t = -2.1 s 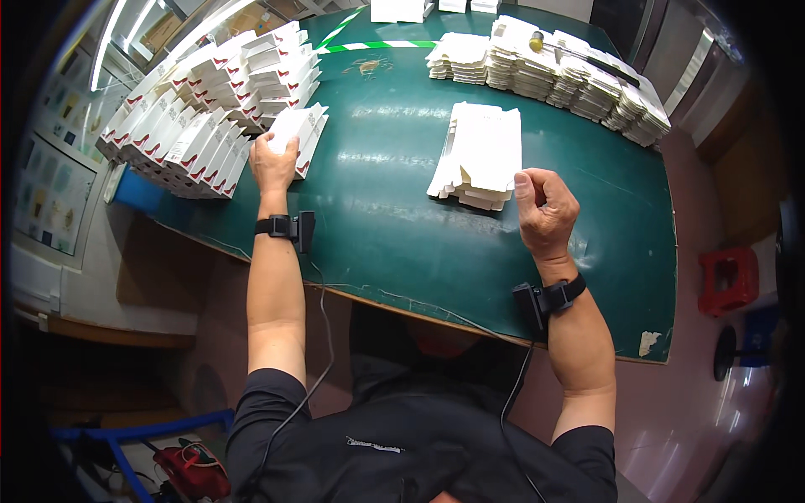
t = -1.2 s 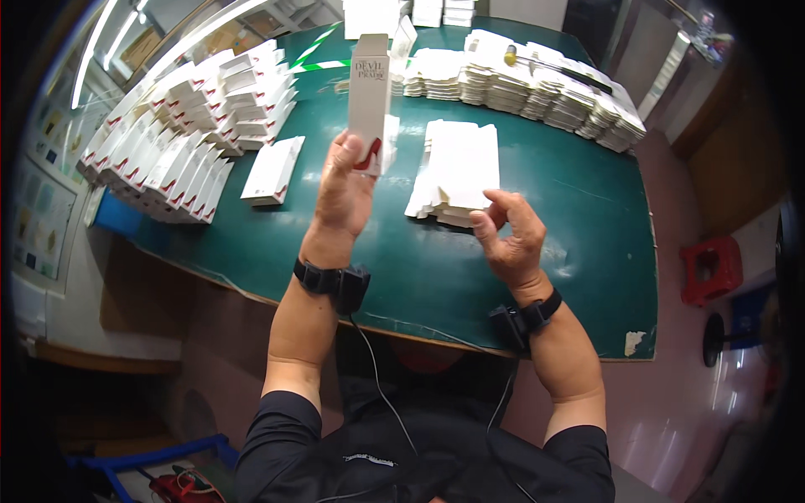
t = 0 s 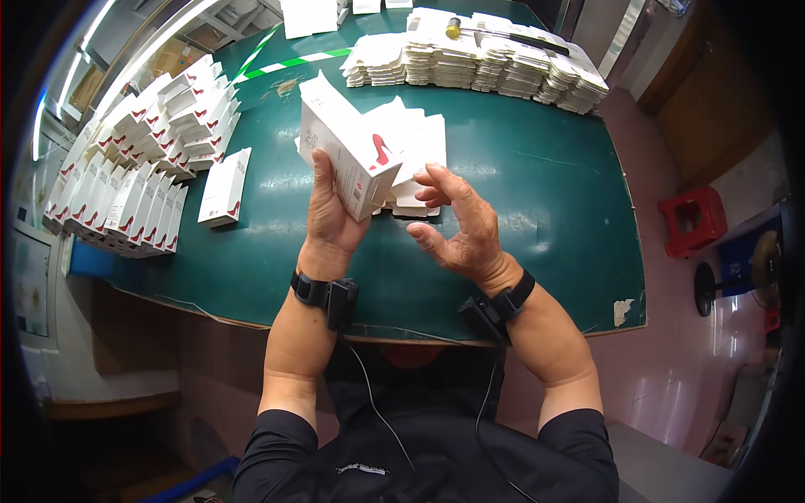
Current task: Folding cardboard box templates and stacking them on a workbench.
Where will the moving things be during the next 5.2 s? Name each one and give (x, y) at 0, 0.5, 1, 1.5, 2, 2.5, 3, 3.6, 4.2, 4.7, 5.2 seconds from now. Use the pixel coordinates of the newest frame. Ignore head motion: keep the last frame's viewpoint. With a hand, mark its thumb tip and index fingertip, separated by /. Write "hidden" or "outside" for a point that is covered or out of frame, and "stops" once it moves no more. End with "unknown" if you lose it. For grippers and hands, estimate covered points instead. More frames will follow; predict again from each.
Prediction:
right hand: (405, 231)/(428, 164) (399, 210)/(415, 153) (370, 194)/(376, 165) (385, 188)/(391, 175) (387, 187)/(393, 181) (387, 190)/(390, 176) (382, 199)/(381, 171) (383, 198)/(400, 173) (388, 202)/(393, 177) (398, 197)/(394, 171) (380, 200)/(385, 179)

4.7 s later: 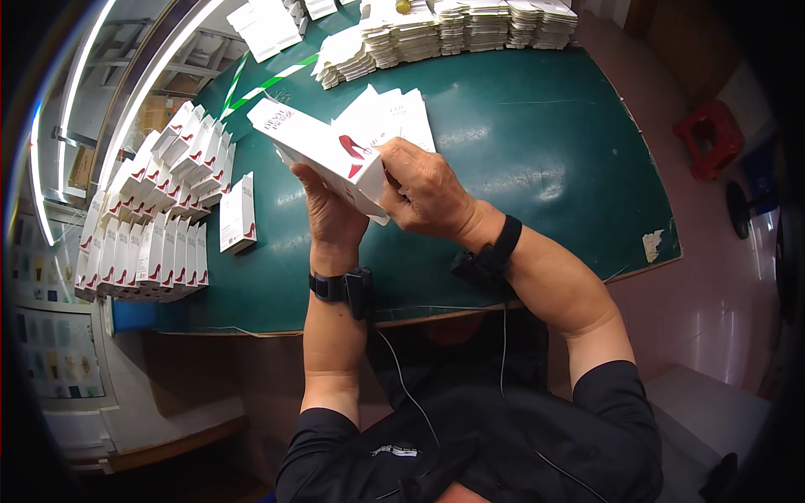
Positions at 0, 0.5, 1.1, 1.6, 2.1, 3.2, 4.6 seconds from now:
white carton with red shoe print: (322, 155) (315, 151) (329, 150) (317, 147) (308, 150) (385, 106) (384, 133)
left hand: (285, 172)/(330, 133) (282, 170)/(328, 131) (298, 157)/(326, 131) (292, 157)/(313, 134) (292, 165)/(318, 133) (359, 160)/(354, 149) (376, 153)/(358, 142)
right hand: (385, 178)/(373, 155) (368, 185)/(366, 164) (382, 160)/(370, 126) (382, 156)/(376, 125) (368, 178)/(367, 140) (423, 112)/(433, 87) (427, 144)/(442, 139)

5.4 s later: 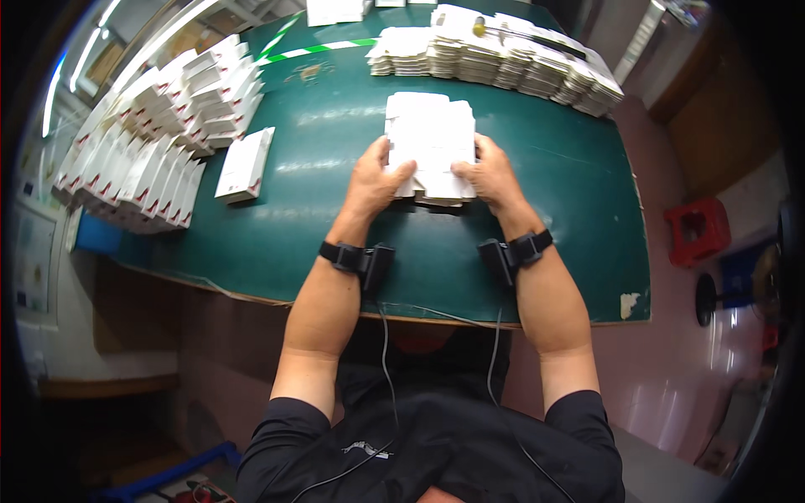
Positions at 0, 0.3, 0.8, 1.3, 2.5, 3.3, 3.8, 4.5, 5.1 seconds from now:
white carton with red shoe print: (430, 141) (432, 139) (430, 137) (436, 137) (443, 130) stops
white carton with red shoe print: (245, 165) (245, 165) (245, 165) (245, 165) (249, 163) (354, 94) (375, 141) (368, 139) (375, 140)
stack of flattened white cartons: (430, 155) (432, 152) (430, 154) (435, 155) (439, 141) stops
left hand: (416, 162)/(400, 138) (420, 161)/(392, 139) (409, 147)/(399, 133) (405, 143)/(392, 131) (262, 178)/(225, 174) (350, 144)/(378, 117) (374, 149)/(395, 124) (321, 144)/(379, 131) (329, 147)/(385, 129)
right hand: (452, 164)/(461, 138) (455, 160)/(478, 128) (455, 147)/(477, 122) (459, 136)/(473, 121) (493, 136)/(487, 133) (422, 177)/(455, 135) (405, 195)/(442, 143) (402, 192)/(408, 163) (410, 181)/(414, 170)

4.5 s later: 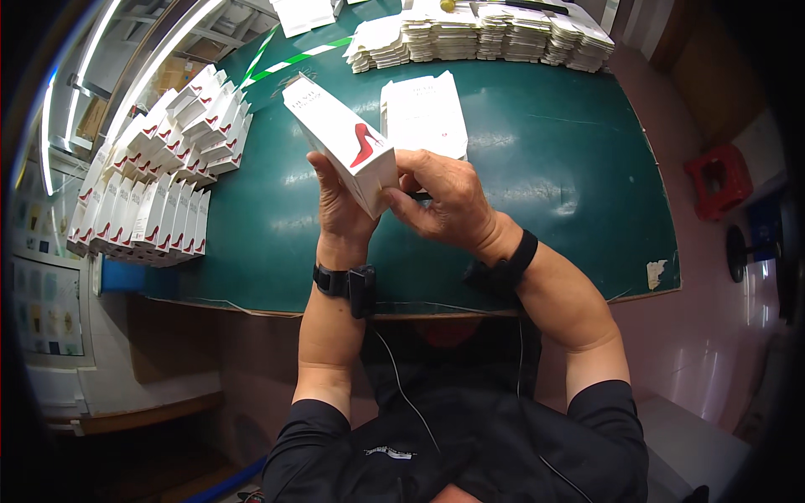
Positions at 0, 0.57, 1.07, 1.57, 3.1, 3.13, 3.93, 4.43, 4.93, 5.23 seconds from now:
white carton with red shoe print: (341, 143) (348, 143) (346, 142) (350, 143) (346, 143) (346, 143) (318, 147) (314, 152) (310, 158) (340, 155)
left hand: (298, 157)/(356, 130) (305, 159)/(362, 127) (303, 162)/(360, 126) (312, 160)/(365, 130) (302, 160)/(349, 122) (302, 160)/(348, 122) (280, 167)/(329, 134) (278, 166)/(316, 133) (272, 170)/(320, 137) (293, 170)/(347, 133)
right hand: (387, 190)/(384, 159) (393, 177)/(393, 166) (393, 174)/(396, 165) (397, 170)/(399, 154) (389, 183)/(389, 151) (389, 183)/(388, 153) (380, 204)/(374, 188) (380, 215)/(359, 204) (383, 195)/(383, 175) (394, 182)/(401, 159)

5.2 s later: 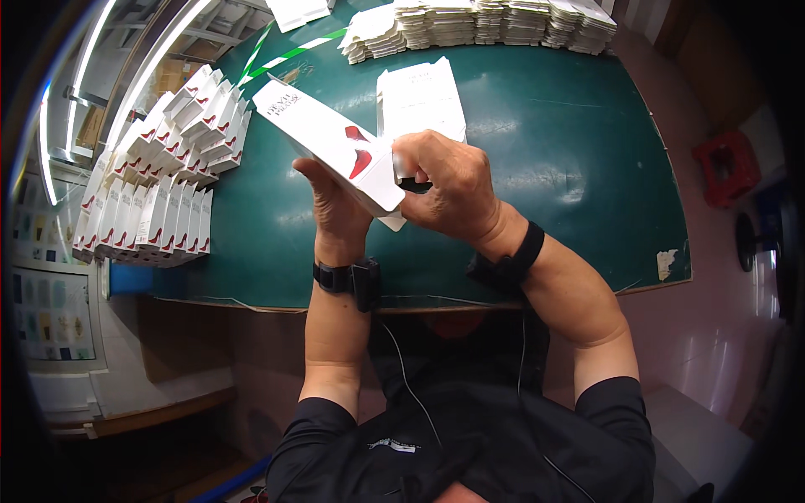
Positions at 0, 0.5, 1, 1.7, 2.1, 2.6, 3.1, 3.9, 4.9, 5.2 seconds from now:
white carton with red shoe print: (331, 148) (328, 137) (338, 135) (344, 128) (432, 77) (428, 115) (429, 122) (402, 107) (397, 113) (389, 117)
stack of flattened white cartons: (421, 114) (421, 114) (421, 114) (421, 114) (421, 114) (418, 132) (424, 135) (386, 96) (373, 108) (361, 113)
left hand: (286, 166)/(341, 125) (285, 153)/(327, 117) (303, 148)/(330, 117) (314, 147)/(325, 129) (353, 132)/(358, 118) (407, 144)/(384, 131) (388, 134)/(377, 134) (414, 143)/(390, 109) (406, 132)/(350, 98) (388, 113)/(281, 74)
right hand: (390, 173)/(395, 149) (392, 166)/(389, 157) (391, 165)/(402, 120) (399, 154)/(393, 125) (465, 82)/(474, 59) (462, 114)/(473, 95) (462, 128)/(471, 106) (438, 130)/(439, 89) (435, 135)/(431, 99) (431, 143)/(423, 105)

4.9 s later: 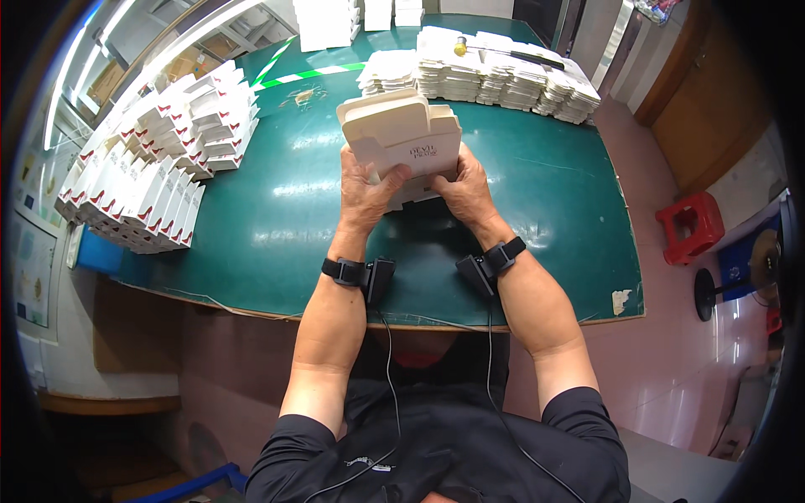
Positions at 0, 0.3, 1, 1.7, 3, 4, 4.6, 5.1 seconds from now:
white carton with red shoe print: (405, 151) (402, 153) (413, 142) (400, 172) (396, 183) (403, 186) stops
stack of flattened white cartons: (401, 141) (398, 141) (411, 131) (401, 176) (397, 186) (403, 189) stops
left hand: (414, 167)/(369, 129) (408, 148)/(331, 91) (389, 158)/(350, 122) (377, 175)/(368, 159) (386, 190)/(393, 175) (395, 192)/(399, 181) stops
right hand: (432, 176)/(434, 145) (427, 182)/(426, 149) (428, 173)/(426, 150) (414, 183)/(422, 172) (409, 194)/(428, 160) (422, 191)/(434, 168) (433, 181)/(438, 172) (430, 184)/(437, 177)

